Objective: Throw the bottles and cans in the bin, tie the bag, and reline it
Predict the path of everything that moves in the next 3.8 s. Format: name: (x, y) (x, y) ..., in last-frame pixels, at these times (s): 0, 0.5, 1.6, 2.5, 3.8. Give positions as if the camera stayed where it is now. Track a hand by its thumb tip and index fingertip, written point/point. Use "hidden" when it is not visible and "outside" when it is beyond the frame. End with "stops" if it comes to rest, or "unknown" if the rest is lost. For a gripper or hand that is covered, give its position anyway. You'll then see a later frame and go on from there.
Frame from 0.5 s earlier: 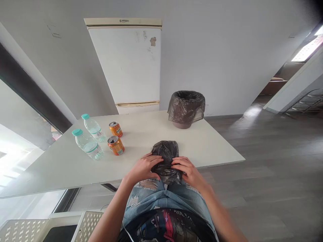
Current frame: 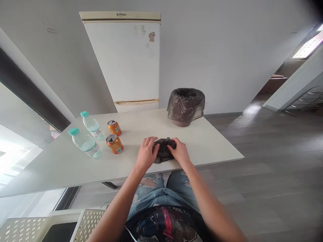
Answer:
folded black trash bag: (164, 149) (167, 149) (162, 150) (158, 146) (199, 143)
left hand: (158, 144)/(159, 139) (156, 152)/(162, 145) (159, 150)/(161, 150) (146, 144)/(147, 138) (145, 143)/(145, 144)
right hand: (169, 145)/(170, 142) (166, 163)/(164, 154) (168, 148)/(165, 145) (151, 152)/(148, 143) (187, 147)/(180, 141)

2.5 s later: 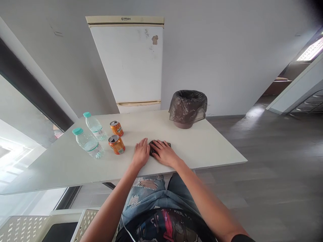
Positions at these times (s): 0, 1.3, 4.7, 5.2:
folded black trash bag: (159, 147) (202, 145) (190, 148) (190, 148)
left hand: (148, 146)/(148, 139) (147, 145)/(147, 145) (158, 159)/(152, 164) unknown
right hand: (153, 153)/(150, 144) (189, 149)/(182, 143) unknown

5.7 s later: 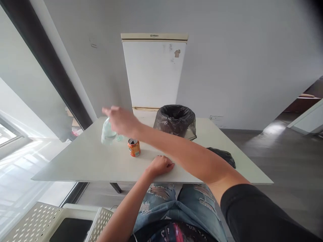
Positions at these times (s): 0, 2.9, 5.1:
clear bottle with teal cap: (107, 130) (173, 116) (173, 116)
clear bottle with teal cap: (120, 136) (112, 113) (186, 119)
orange soda can: (134, 147) (134, 147) (137, 140)
right hand: (116, 121)/(109, 118) (117, 105)/(111, 100) (135, 140)/(139, 134)

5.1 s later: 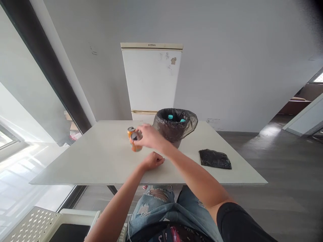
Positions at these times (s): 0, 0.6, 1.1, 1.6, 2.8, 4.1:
orange soda can: (136, 142) (171, 118) hidden hidden hidden hidden
left hand: (162, 160)/(157, 162) (163, 160)/(156, 160) (163, 160)/(156, 161) (163, 160)/(164, 156) (161, 152)/(156, 156) (146, 113)/(150, 120)
right hand: (134, 142)/(137, 136) (168, 120)/(174, 116) (136, 124)/(136, 125) (127, 132)/(131, 124) (199, 124)/(201, 119) (191, 121)/(188, 115)

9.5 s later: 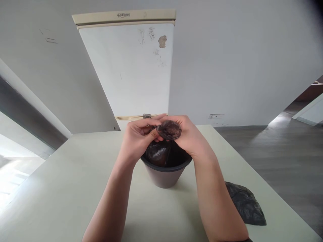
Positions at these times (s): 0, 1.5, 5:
folded black trash bag: (246, 204) (246, 204) (159, 139)
left hand: (165, 127)/(163, 127) (154, 120)/(157, 126) (146, 129)/(149, 127)
right hand: (157, 130)/(159, 133) (163, 128)/(163, 136) unknown

